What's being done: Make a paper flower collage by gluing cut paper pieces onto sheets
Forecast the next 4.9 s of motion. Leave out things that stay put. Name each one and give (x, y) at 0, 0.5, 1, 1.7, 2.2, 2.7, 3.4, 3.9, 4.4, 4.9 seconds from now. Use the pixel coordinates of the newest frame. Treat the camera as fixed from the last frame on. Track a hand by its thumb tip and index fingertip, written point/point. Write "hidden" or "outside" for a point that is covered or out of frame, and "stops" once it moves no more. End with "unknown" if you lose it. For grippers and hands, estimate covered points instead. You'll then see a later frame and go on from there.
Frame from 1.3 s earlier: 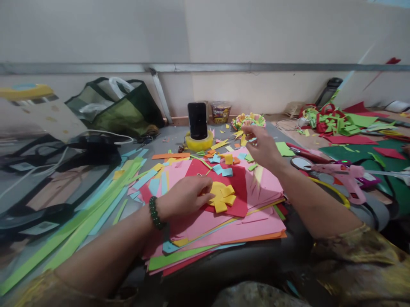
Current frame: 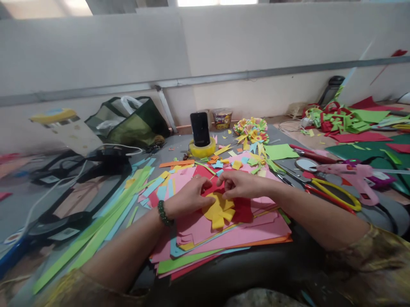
yellow paper flower: (219, 210) (219, 212) (218, 196) (226, 190) (229, 191) (225, 196) (225, 195) (220, 194) stops
left hand: (213, 199)/(212, 192) (212, 202)/(210, 192) (212, 188)/(213, 178) (205, 186)/(217, 182) (211, 196)/(223, 198) (212, 195)/(224, 198) (210, 194)/(223, 197) (212, 196)/(219, 206) (217, 195)/(220, 204) (219, 196)/(221, 203)
right hand: (223, 198)/(217, 189) (220, 203)/(210, 192) (226, 192)/(215, 181) (231, 161)/(224, 161) (235, 164)/(229, 167) (234, 182)/(230, 185) (241, 194)/(235, 196) (226, 205)/(224, 203) (224, 204)/(222, 205) (222, 203)/(224, 205)

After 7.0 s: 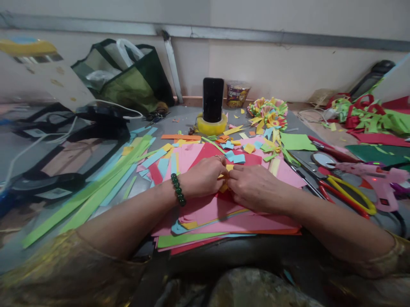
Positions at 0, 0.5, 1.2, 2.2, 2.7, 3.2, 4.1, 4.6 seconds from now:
yellow paper flower: (226, 177) (226, 177) (226, 177) (230, 180) (231, 180) (233, 180) (232, 183) (231, 184)
pink hot glue gun: (379, 181) (379, 181) (379, 181) (379, 181) (379, 181) (379, 181) (378, 181) (329, 181)
left hand: (222, 179)/(222, 187) (222, 179)/(221, 187) (222, 179)/(223, 188) (228, 180)/(229, 185) (229, 180)/(228, 185) (226, 178)/(231, 182) (227, 182)/(227, 189) (223, 184)/(230, 189)
right hand: (230, 189)/(230, 190) (229, 188)/(231, 190) (231, 191)/(231, 191) (244, 186)/(234, 191) (253, 190)/(236, 195) (251, 179)/(242, 185) (347, 158)/(336, 169) unknown

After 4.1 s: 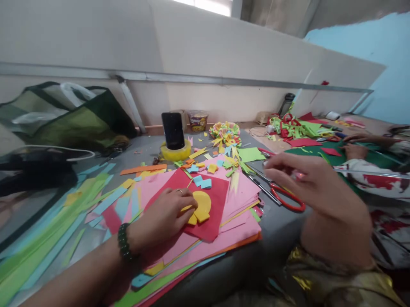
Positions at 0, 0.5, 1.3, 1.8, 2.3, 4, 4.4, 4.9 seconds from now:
pink hot glue gun: (300, 177) (272, 184) (234, 195) (234, 192) (238, 199) (304, 177) stops
small yellow paper petal: (212, 168) (212, 168) (212, 168) (212, 168) (212, 168) (212, 168) (212, 168) (217, 154)

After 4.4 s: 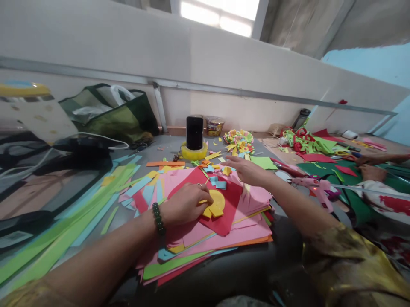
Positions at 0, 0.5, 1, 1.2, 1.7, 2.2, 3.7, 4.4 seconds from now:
small yellow paper petal: (227, 171) (233, 158) (228, 159) (225, 190) (222, 203) stops
left hand: (205, 203)/(212, 210) (205, 203)/(212, 209) (205, 184)/(211, 185) (203, 198)/(213, 202) (202, 202)/(214, 207) (203, 203)/(213, 207) stops
right hand: (241, 172)/(221, 168) (233, 165)/(230, 159) (227, 168)/(223, 160) (227, 196)/(219, 189) (226, 209)/(223, 206) (226, 212)/(226, 210) (231, 210)/(221, 216) (232, 208)/(224, 206)

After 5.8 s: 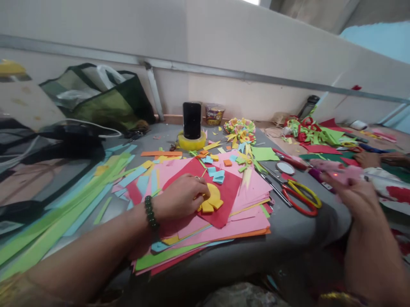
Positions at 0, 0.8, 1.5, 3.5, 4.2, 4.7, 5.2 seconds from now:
pink hot glue gun: (343, 176) (242, 187) (241, 186) (326, 185) (322, 181) stops
small yellow paper petal: hidden hidden hidden hidden hidden (214, 158) (228, 141)
right hand: (315, 173)/(313, 185) (232, 200)/(225, 198) (231, 196)/(236, 204) (318, 184)/(331, 194) (224, 161)/(229, 159) (216, 160)/(213, 156) (226, 148)/(226, 144)

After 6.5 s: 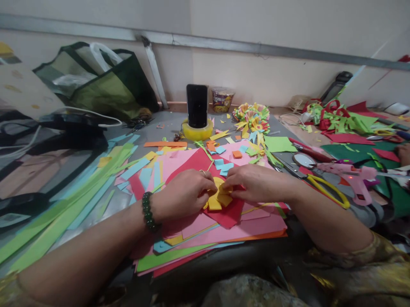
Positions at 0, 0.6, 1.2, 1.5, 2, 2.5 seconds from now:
left hand: (206, 193)/(213, 202) (206, 194)/(214, 203) (207, 193)/(216, 201) (206, 194)/(216, 202) (201, 187)/(215, 190) (192, 179)/(207, 179)
right hand: (231, 193)/(224, 197) (241, 191)/(221, 196) (236, 189)/(223, 198) (237, 190)/(223, 200) (241, 176)/(227, 184) (237, 194)/(230, 190)

